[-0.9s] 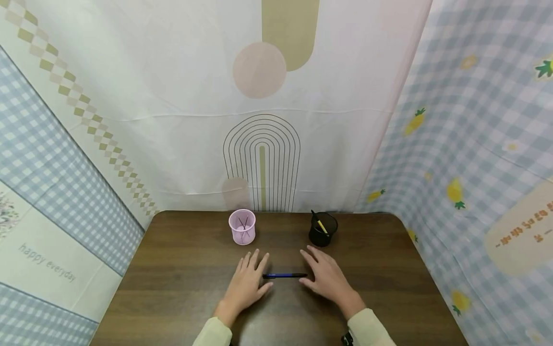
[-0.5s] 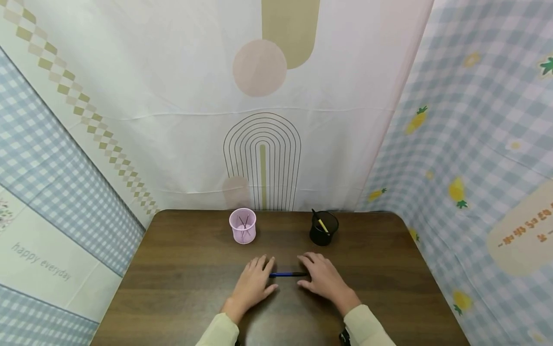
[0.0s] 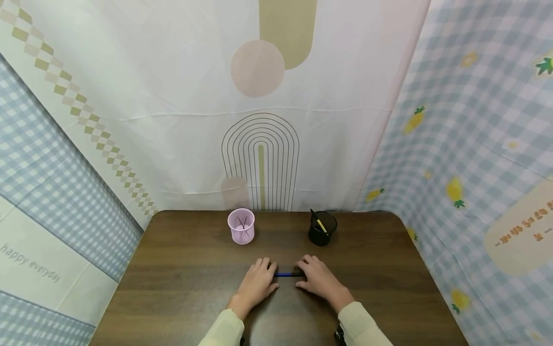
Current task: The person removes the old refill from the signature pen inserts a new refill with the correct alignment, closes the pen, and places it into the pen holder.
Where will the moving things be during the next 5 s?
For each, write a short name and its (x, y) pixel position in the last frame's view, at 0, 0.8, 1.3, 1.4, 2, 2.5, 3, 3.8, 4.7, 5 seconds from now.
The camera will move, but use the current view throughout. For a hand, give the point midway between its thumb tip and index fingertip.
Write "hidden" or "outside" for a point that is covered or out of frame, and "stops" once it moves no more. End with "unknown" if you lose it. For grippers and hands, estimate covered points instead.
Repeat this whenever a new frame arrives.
blue pen barrel: (281, 275) (282, 275) (282, 275) (282, 274) (284, 265) (285, 257) (286, 251) (286, 244) stops
black pen grip section with refill: (299, 275) (296, 275) (296, 275) (296, 274) (299, 264) (301, 257) (303, 251) (306, 244) stops
left hand: (280, 274) (281, 275) (279, 274) (279, 272) (280, 264) (282, 256) (283, 251) (283, 243) stops
right hand: (297, 275) (297, 274) (297, 273) (297, 273) (300, 265) (302, 258) (303, 253) (306, 245) (311, 244) (311, 245)

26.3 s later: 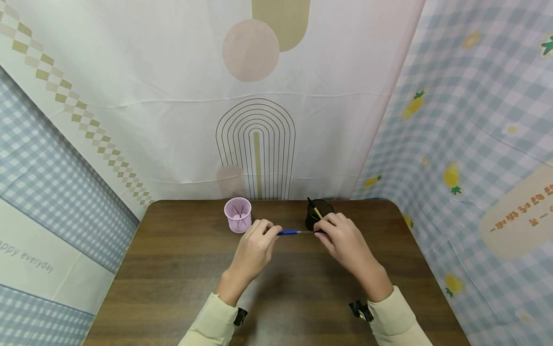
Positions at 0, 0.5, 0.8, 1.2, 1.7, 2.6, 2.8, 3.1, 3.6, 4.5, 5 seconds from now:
blue pen barrel: (284, 233) (282, 232) (281, 232) (279, 233) (277, 236) (272, 251) (272, 254) (272, 260) (272, 265) stops
left hand: (282, 232) (281, 232) (279, 232) (278, 233) (276, 236) (270, 250) (269, 253) (271, 258) (270, 263) (269, 267) (269, 268)

